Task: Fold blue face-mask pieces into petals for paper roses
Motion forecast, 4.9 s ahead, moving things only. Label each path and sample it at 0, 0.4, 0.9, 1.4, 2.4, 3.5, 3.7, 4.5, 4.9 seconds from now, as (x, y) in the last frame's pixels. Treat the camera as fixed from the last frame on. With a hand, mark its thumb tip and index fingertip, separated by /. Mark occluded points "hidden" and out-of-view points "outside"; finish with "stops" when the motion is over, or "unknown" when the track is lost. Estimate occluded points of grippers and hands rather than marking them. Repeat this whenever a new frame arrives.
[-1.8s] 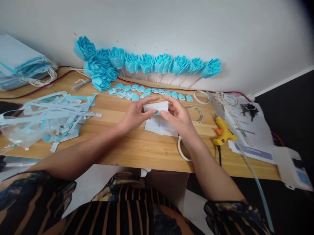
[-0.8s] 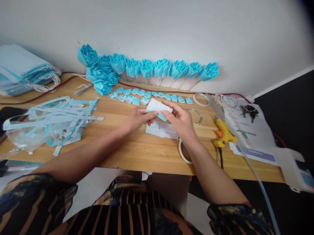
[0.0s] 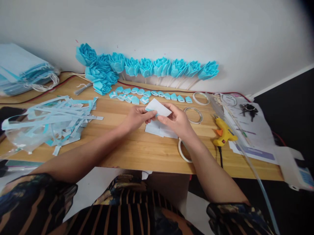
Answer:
blue and white face-mask piece: (158, 108) (158, 108) (160, 106) (153, 103) (156, 102) (156, 102) stops
left hand: (158, 112)/(154, 119) (156, 107)/(153, 117) (157, 111)/(153, 120) (154, 105)/(152, 112) (158, 108)/(157, 116) (158, 109)/(157, 116) (158, 111)/(158, 117) stops
right hand: (158, 116)/(157, 106) (158, 116)/(157, 111) (158, 115)/(162, 119) (167, 114)/(158, 105) (161, 112)/(161, 112) (162, 112)/(162, 111) (162, 112)/(161, 113) stops

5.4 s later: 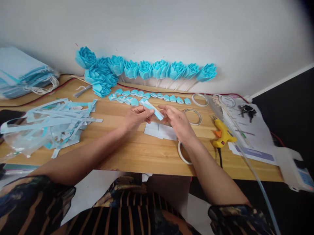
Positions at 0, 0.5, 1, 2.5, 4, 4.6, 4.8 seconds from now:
right hand: (165, 109)/(159, 106) (153, 125)/(153, 107) (155, 119)/(156, 114) (164, 113)/(162, 109) (160, 114)/(159, 109) (166, 113)/(161, 103) (160, 119)/(151, 115)

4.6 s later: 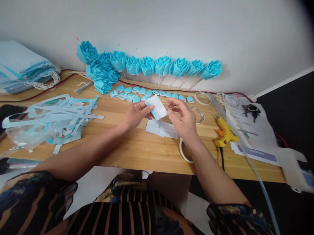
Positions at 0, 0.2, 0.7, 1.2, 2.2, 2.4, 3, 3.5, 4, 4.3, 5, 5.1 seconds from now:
blue and white face-mask piece: (156, 107) (155, 106) (156, 104) (156, 105) (157, 106) (158, 109) (162, 109) (162, 115) (158, 117) stops
left hand: (157, 106)/(155, 111) (156, 105)/(154, 110) (158, 109)/(158, 109) (160, 111)/(161, 111) (158, 109)/(153, 115) (159, 112)/(153, 117) (162, 115)/(156, 120) (161, 114)/(158, 119) (159, 112)/(156, 118) (158, 110)/(156, 115) stops
right hand: (168, 111)/(164, 100) (162, 117)/(153, 112) (161, 114)/(157, 114) (163, 112)/(163, 112) (162, 113)/(161, 102) (163, 112)/(160, 101) (160, 114)/(162, 99) (163, 112)/(162, 106) (163, 113)/(162, 111) (165, 116)/(159, 115) (164, 114)/(158, 110) (165, 111)/(160, 110)

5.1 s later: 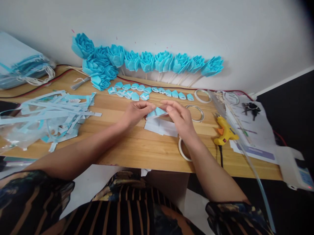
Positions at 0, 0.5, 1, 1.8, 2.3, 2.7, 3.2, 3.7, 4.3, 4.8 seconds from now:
blue and white face-mask piece: (157, 113) (159, 112) (159, 106) (159, 104) (160, 104) (160, 106) (163, 107) (162, 107) (157, 112) (160, 109)
right hand: (165, 108)/(159, 107) (162, 109)/(162, 111) (165, 107)/(167, 102) (163, 110)/(163, 111) (164, 109)/(165, 109) (163, 106)/(159, 103) (163, 108)/(163, 112) (163, 108)/(165, 113) (159, 113)/(161, 117) (160, 111)/(163, 115)

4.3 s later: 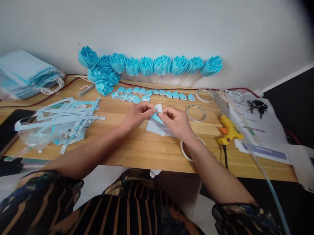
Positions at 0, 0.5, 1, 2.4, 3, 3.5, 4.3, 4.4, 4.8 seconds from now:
blue and white face-mask piece: (158, 114) (160, 111) (161, 115) (161, 112) (160, 112) (160, 112) (156, 106) stops
right hand: (159, 114)/(161, 118) (160, 112)/(163, 117) (161, 110)/(165, 117) (160, 112)/(166, 119) (168, 104)/(164, 107) (160, 113)/(165, 117) (158, 115)/(158, 114) (158, 114)/(159, 115) (158, 113)/(162, 111)

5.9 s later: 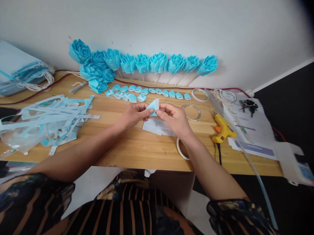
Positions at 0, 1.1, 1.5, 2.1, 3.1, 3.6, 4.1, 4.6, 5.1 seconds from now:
blue and white face-mask piece: (154, 107) (156, 115) (154, 115) (154, 110) (154, 115) (154, 113) stops
left hand: (158, 111)/(150, 115) (159, 119)/(149, 121) (158, 117)/(151, 117) (157, 113)/(150, 116) (160, 115)/(150, 119) (158, 113)/(150, 117) stops
right hand: (156, 112)/(153, 109) (155, 113)/(155, 112) (158, 111)/(152, 112) (161, 111)/(154, 101) (160, 111)/(151, 111) (161, 111)/(149, 110) (163, 109)/(153, 102) (160, 107)/(159, 110) (159, 110)/(160, 112)

